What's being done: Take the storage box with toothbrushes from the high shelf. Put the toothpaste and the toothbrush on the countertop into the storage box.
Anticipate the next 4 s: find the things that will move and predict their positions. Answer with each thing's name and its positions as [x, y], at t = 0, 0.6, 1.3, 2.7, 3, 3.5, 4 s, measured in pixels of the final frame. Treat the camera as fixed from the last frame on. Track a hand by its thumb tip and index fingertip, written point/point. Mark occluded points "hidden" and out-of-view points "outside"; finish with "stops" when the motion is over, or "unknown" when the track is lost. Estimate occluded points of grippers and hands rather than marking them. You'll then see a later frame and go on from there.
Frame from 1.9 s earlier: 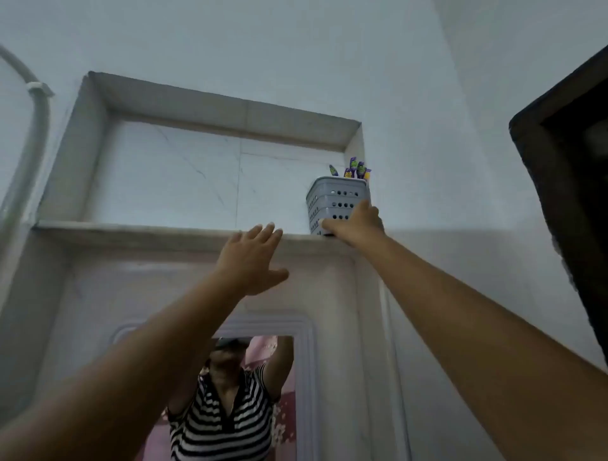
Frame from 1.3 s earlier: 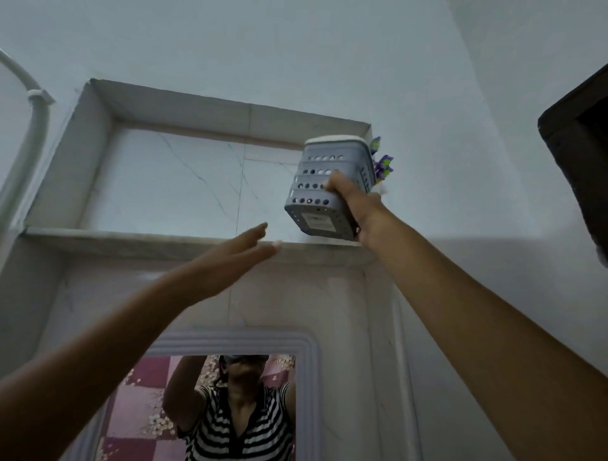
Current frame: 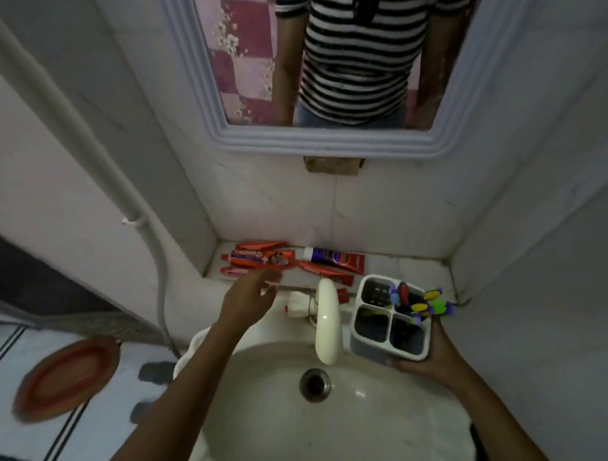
red toothpaste tube with face picture: [262, 258] [268, 255] [263, 259] [374, 282] [378, 286] stops
red and purple Colgate tube: [334, 259] [334, 259] [334, 259] [334, 259] [335, 260] [347, 246] [366, 261]
left hand: [276, 289]/[282, 277] [252, 262]/[249, 238] [251, 266]/[255, 244] [354, 285]/[361, 278] [328, 250]/[335, 240] [336, 255]/[340, 238] [391, 285]/[385, 249]
right hand: [397, 365]/[400, 311] [388, 364]/[400, 308] [393, 364]/[403, 298] [385, 358]/[400, 305] stops

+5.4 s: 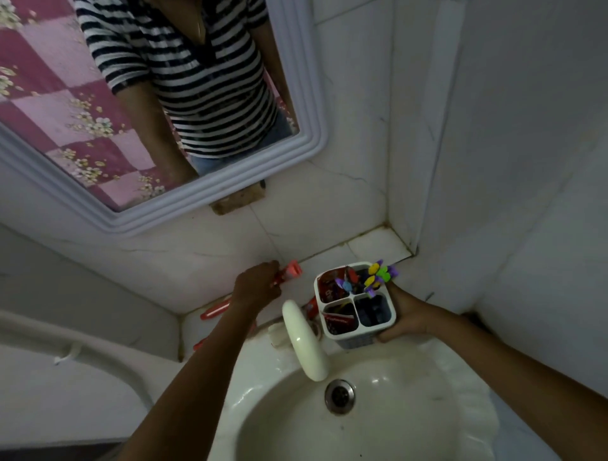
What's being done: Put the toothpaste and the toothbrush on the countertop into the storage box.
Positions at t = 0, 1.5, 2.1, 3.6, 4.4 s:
slim red toothpaste tube: [280, 276] [327, 286] hidden hidden hidden
small red toothpaste tube: [311, 308] [311, 308] [311, 311] [339, 313] hidden
red toothpaste tube: [219, 308] [219, 308] [219, 308] [219, 308] [234, 295]
left hand: [278, 287]/[277, 273] [322, 263]/[318, 259] [316, 300]/[315, 286] [323, 291]/[319, 290] [245, 295]/[240, 289]

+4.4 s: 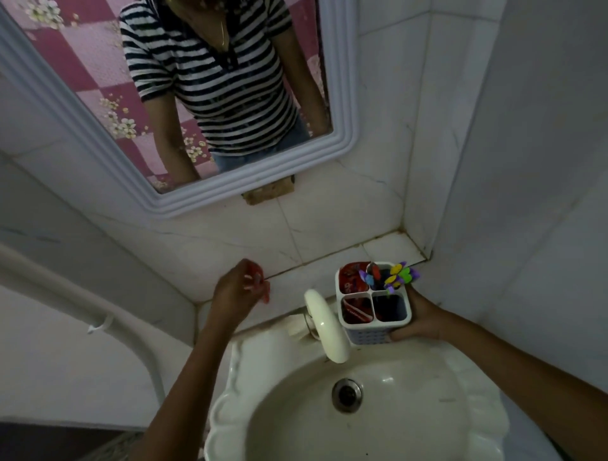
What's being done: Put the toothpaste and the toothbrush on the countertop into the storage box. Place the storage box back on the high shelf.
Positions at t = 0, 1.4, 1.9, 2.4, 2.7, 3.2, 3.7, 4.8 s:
gray perforated storage box with toothbrushes: [373, 304] [371, 302] [370, 302] [372, 307] [378, 307] [382, 304] [428, 65] hidden
red toothpaste tube: hidden [256, 284] [269, 289] [377, 269] [382, 296] [396, 302] [396, 302] hidden
left hand: [266, 283]/[262, 277] [266, 283]/[264, 273] [275, 289]/[271, 291] [374, 265]/[379, 255] [376, 287]/[390, 278] [358, 276]/[353, 263] outside unknown
right hand: [393, 341]/[385, 282] [388, 338]/[382, 281] [389, 338]/[384, 281] [392, 340]/[384, 283] [391, 339]/[386, 280] [394, 340]/[392, 281] [429, 78]/outside unknown

